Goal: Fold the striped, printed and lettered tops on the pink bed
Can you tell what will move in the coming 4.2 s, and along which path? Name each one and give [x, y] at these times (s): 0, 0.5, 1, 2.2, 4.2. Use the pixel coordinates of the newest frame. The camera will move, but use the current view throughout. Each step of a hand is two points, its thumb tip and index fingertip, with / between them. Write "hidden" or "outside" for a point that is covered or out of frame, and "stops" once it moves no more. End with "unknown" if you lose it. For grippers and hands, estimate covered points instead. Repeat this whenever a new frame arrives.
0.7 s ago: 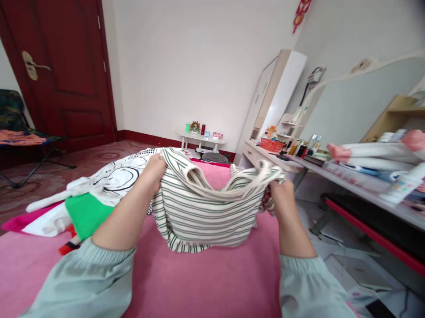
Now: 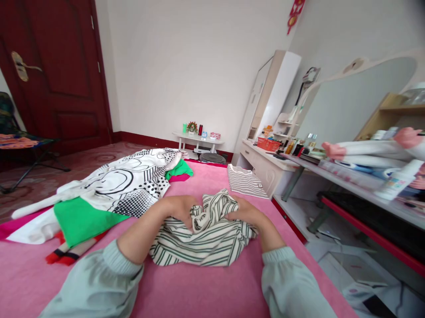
cream top with green stripes: [208, 234] [205, 247] [222, 210] [213, 212] [205, 192]
left hand: [194, 232]/[201, 220] [186, 182]/[189, 171] [200, 188]/[200, 187] [192, 200]/[192, 187] [178, 148]/[172, 138]
right hand: [226, 218]/[223, 199] [236, 205]/[231, 205] [255, 193]/[255, 190] [254, 201]/[262, 200] [254, 160]/[260, 153]

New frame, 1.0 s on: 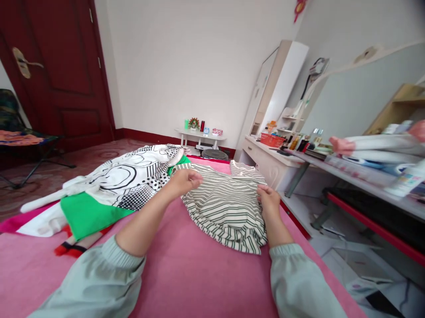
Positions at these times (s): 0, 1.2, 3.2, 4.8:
cream top with green stripes: [224, 205] [215, 207] [207, 187] [220, 203]
left hand: [203, 183]/[203, 182] [195, 195]/[194, 182] [180, 142]/[174, 133] unknown
right hand: [258, 188]/[258, 186] [257, 196]/[266, 196] [258, 155]/[264, 147] [328, 239]/[327, 237]

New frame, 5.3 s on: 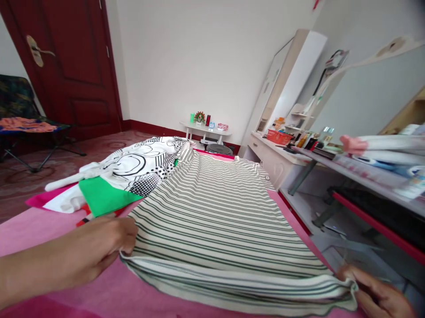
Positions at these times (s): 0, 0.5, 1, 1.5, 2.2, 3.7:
cream top with green stripes: [219, 212] [220, 211] [220, 211] [227, 207] stops
left hand: [124, 250]/[124, 262] [156, 259]/[159, 253] [224, 185]/[218, 177] stops
right hand: [342, 287]/[340, 291] [315, 247]/[312, 249] [229, 201]/[226, 197] [255, 174]/[259, 173] [232, 176]/[235, 168] [229, 173]/[233, 168]

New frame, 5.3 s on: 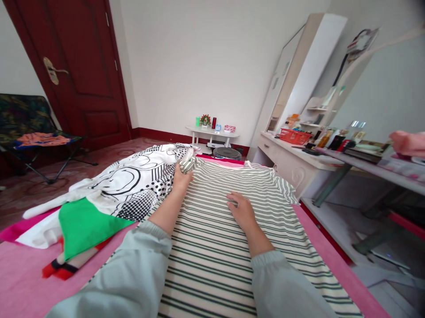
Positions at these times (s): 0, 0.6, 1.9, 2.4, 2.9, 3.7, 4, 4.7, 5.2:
cream top with green stripes: hidden [220, 221] [220, 223] [224, 225] [228, 228] [228, 228] [227, 229] [230, 227] [231, 226]
right hand: [230, 202]/[226, 197] [230, 202]/[226, 197] [229, 202]/[226, 197] [230, 202]/[226, 197] [238, 190]/[237, 188] [233, 196]/[231, 194] [233, 196]/[231, 194] [241, 194]/[246, 188] [238, 199]/[236, 188]

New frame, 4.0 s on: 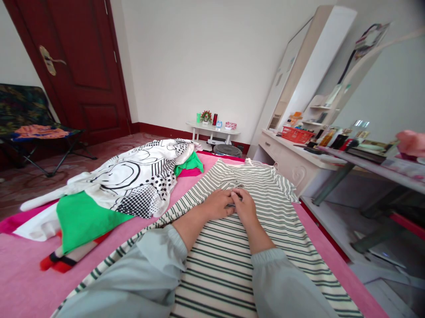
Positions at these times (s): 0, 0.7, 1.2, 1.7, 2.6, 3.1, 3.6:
left hand: [236, 211]/[241, 205] [222, 186]/[226, 185] [215, 190]/[218, 187] [220, 190]/[222, 187] [227, 201]/[231, 199] [227, 203]/[232, 197] [222, 192]/[223, 187]
right hand: [234, 193]/[231, 191] [242, 191]/[247, 185] [238, 196]/[236, 185] [246, 194]/[244, 190] [249, 194]/[247, 189] [250, 196]/[249, 193] [228, 189]/[230, 190]

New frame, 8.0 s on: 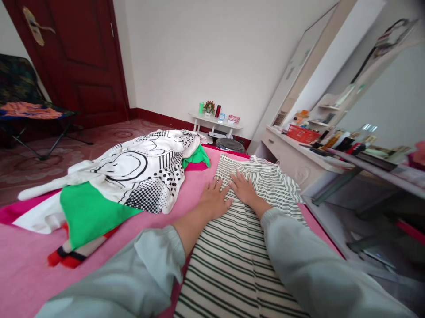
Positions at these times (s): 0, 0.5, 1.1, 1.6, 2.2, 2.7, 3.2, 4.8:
cream top with green stripes: [244, 221] [244, 221] [244, 221] [252, 221] [254, 221] [264, 232] [264, 232] hidden
left hand: [234, 200]/[229, 186] [232, 213]/[226, 194] [231, 237]/[232, 227] [255, 200]/[250, 188] [244, 176]/[240, 173] [229, 222]/[235, 205] [203, 293]/[212, 291] [247, 206]/[240, 191]
right hand: [230, 182]/[231, 174] [253, 248]/[244, 225] [259, 251]/[249, 244] [259, 283]/[244, 284] [270, 270]/[259, 279] [261, 267]/[259, 273] outside unknown

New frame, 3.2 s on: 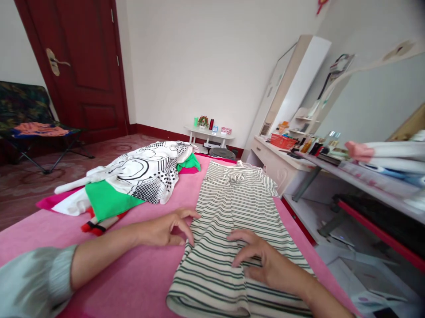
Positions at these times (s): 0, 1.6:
left hand: [188, 244]/[195, 244] [228, 197]/[224, 188]

